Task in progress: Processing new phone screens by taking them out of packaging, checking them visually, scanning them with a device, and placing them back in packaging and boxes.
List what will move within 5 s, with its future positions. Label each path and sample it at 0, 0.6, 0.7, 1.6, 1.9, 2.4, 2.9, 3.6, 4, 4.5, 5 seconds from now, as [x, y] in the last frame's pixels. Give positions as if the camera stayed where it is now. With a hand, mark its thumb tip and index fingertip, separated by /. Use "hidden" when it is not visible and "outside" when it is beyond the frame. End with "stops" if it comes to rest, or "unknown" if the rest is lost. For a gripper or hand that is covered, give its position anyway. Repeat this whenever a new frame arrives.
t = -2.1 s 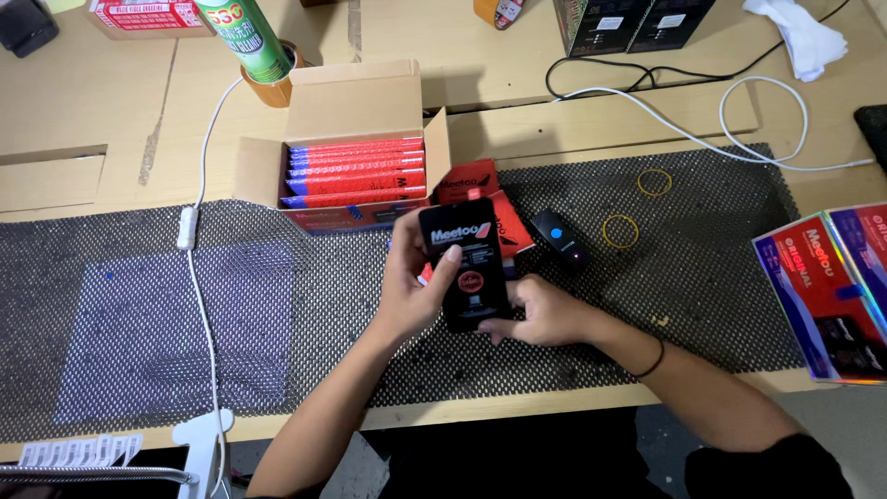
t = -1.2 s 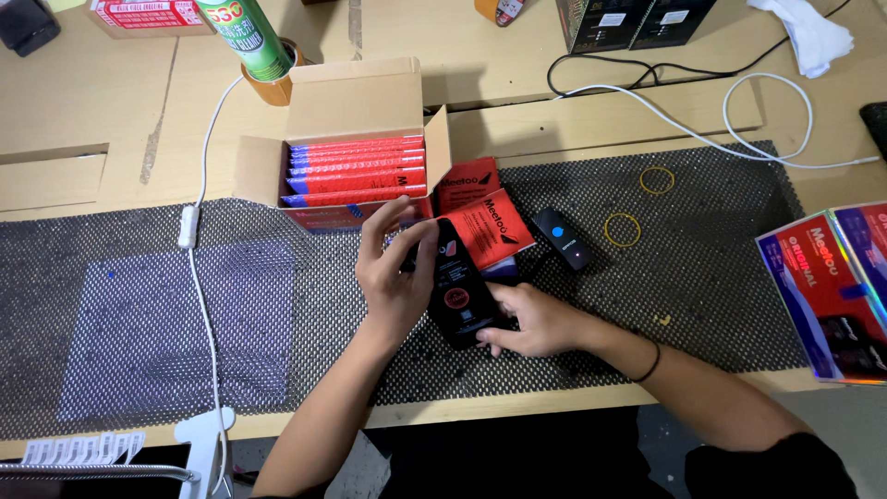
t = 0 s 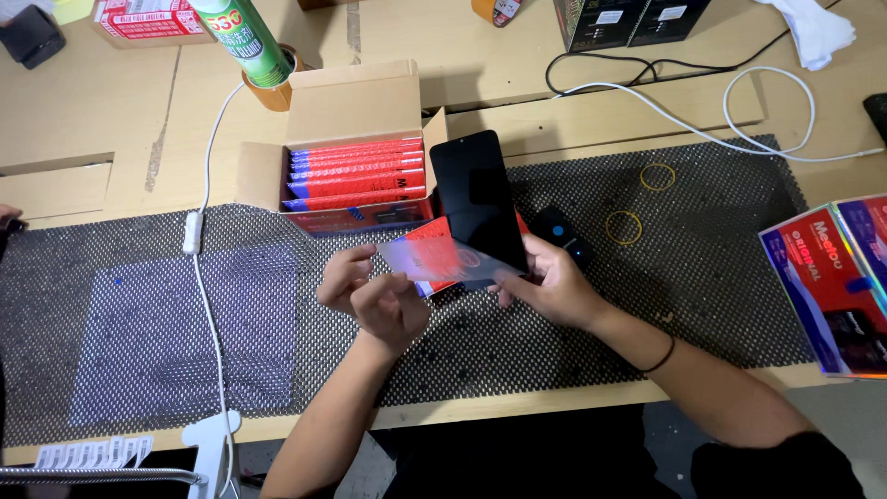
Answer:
phone screen with orange flex cable: [478, 205] [489, 200] [491, 194] [480, 210] [477, 210] [484, 206] [481, 208] [487, 198] [492, 196] [492, 196] [468, 223]
left hand: [396, 281]/[393, 283] [420, 320]/[408, 327] [441, 341]/[434, 349] [586, 411]/[582, 417] [589, 420]/[584, 416] [584, 420]/[582, 415] [572, 418]/[571, 417] [513, 298]/[520, 301] [465, 258]/[422, 230] [478, 291]/[502, 269] [448, 282]/[473, 250]
right hand: [495, 277]/[493, 258] [497, 277]/[494, 251] [496, 273]/[493, 241] [502, 281]/[489, 239] [495, 286]/[483, 242] [495, 283]/[485, 250] [497, 280]/[485, 251] [503, 275]/[497, 225] [504, 269]/[495, 240] [505, 274]/[496, 242] [492, 293]/[476, 262]

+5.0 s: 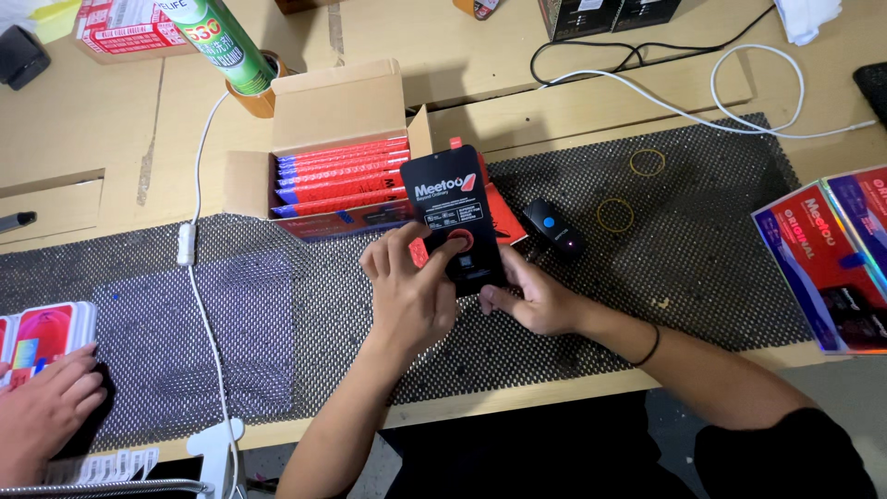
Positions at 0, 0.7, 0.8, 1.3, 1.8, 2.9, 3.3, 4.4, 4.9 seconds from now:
phone screen with orange flex cable: [455, 220] [437, 255] [442, 243] [461, 223] [460, 209] [431, 200] [435, 198] [462, 199] [475, 205]
left hand: [437, 281]/[460, 247] [406, 262]/[396, 208] [417, 258]/[396, 202] [487, 293]/[456, 217] [441, 255]/[457, 226] [471, 269]/[428, 209] [448, 256]/[438, 210] [460, 253]/[458, 201] [469, 263]/[464, 206]
right hand: [483, 289]/[466, 259] [477, 313]/[458, 290] [481, 305]/[461, 270] [482, 297]/[480, 250] [486, 285]/[485, 239] [510, 269]/[505, 236] [480, 301]/[491, 295] [482, 279]/[501, 295] [475, 301]/[476, 277]

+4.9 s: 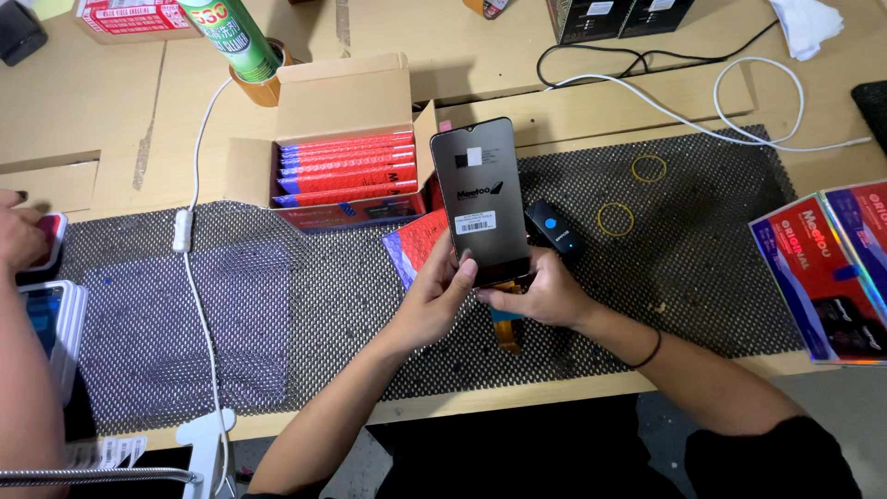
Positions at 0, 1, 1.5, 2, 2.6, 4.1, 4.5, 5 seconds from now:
phone screen with orange flex cable: [481, 201] [413, 177] [420, 184] [457, 198] [460, 197] [395, 175] [403, 179] [427, 188]
left hand: [474, 259]/[471, 202] [403, 227]/[406, 193] [410, 232]/[416, 204] [443, 241]/[447, 210] [449, 241]/[454, 212] [394, 230]/[395, 196] [402, 237]/[405, 203] [423, 243]/[428, 209]
right hand: [477, 297]/[479, 274] [476, 352]/[482, 354] [489, 348]/[476, 335] [501, 323]/[479, 296] [498, 314]/[482, 295] [493, 324]/[503, 341] [499, 283]/[503, 291] [487, 284]/[476, 273]

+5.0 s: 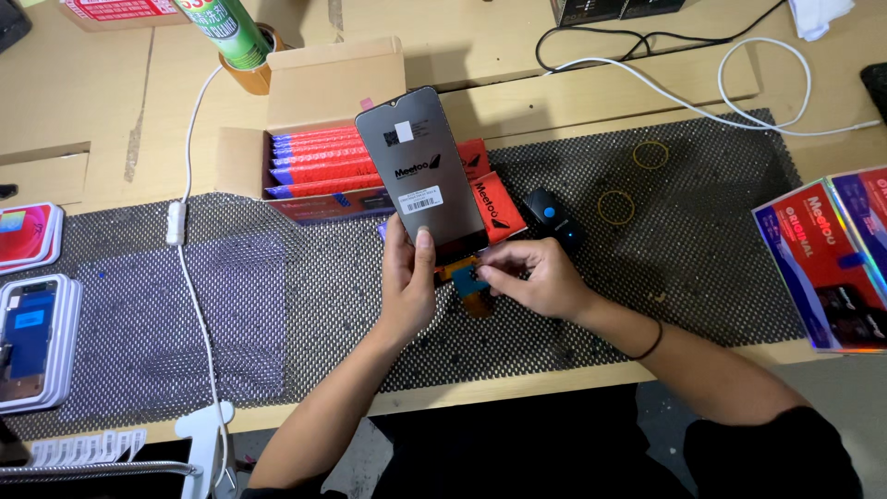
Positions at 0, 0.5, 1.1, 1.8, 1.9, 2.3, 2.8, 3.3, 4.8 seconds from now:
black barcode scanner: [553, 218] [553, 218] [545, 210] [542, 231] [537, 236] [541, 239] [556, 298] [559, 309] [549, 329]
right hand: [484, 274]/[472, 263] [486, 274]/[471, 260] [539, 247]/[546, 220] [523, 245]/[526, 211] [520, 250]/[521, 215] [516, 244]/[519, 223] [528, 326]/[553, 313] [531, 338]/[560, 323] [524, 358]/[545, 344]

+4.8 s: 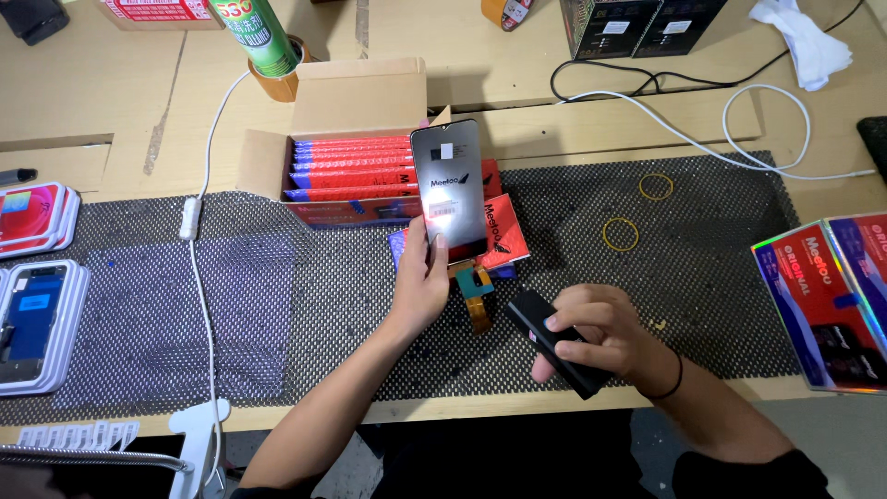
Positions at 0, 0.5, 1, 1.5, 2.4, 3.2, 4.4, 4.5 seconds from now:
phone screen with orange flex cable: [449, 193] [451, 193] [448, 192] [455, 194] [546, 230] [577, 185] [557, 202] [548, 205]
black barcode scanner: [559, 342] [560, 340] [561, 339] [564, 217] hidden [589, 225] stops
left hand: [442, 236]/[446, 213] [441, 235]/[448, 213] [438, 235]/[447, 214] [445, 238]/[451, 216] [459, 253]/[484, 226] [500, 296]/[466, 215] [497, 293]/[464, 206] [500, 291]/[466, 205]
right hand: [530, 370]/[554, 357] [531, 367]/[556, 357] [534, 356]/[555, 354] [554, 224]/[562, 220] [591, 205]/[603, 166] [629, 181]/[646, 159] [602, 189]/[622, 158] [594, 195]/[612, 168]

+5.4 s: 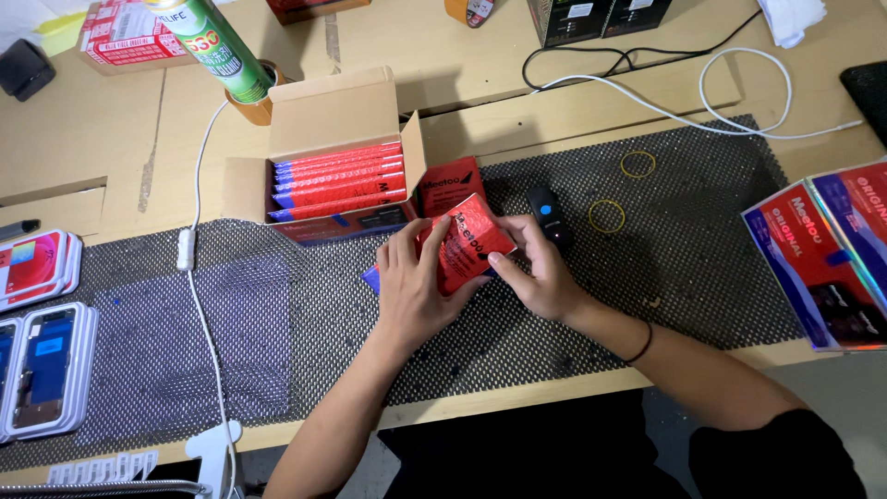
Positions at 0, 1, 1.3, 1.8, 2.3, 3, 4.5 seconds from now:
red and blue Meetoo pouch: [442, 255] [298, 210] [312, 174] [332, 145] [344, 158] stops
red and blue Meetoo pouch: [453, 187] [453, 187] [453, 187] [453, 187] [453, 187] [463, 220] [420, 268]
left hand: [482, 282]/[446, 216] [254, 256]/[249, 242] [252, 213]/[259, 203] [290, 143]/[300, 144] [332, 180]/[330, 184] [459, 260]/[424, 258] [453, 290]/[474, 230]
right hand: [491, 256]/[493, 223] [549, 229]/[521, 228] [545, 230]/[519, 236] [544, 226]/[522, 231] [539, 225]/[518, 231] [496, 250]/[486, 250] [497, 257]/[490, 252]

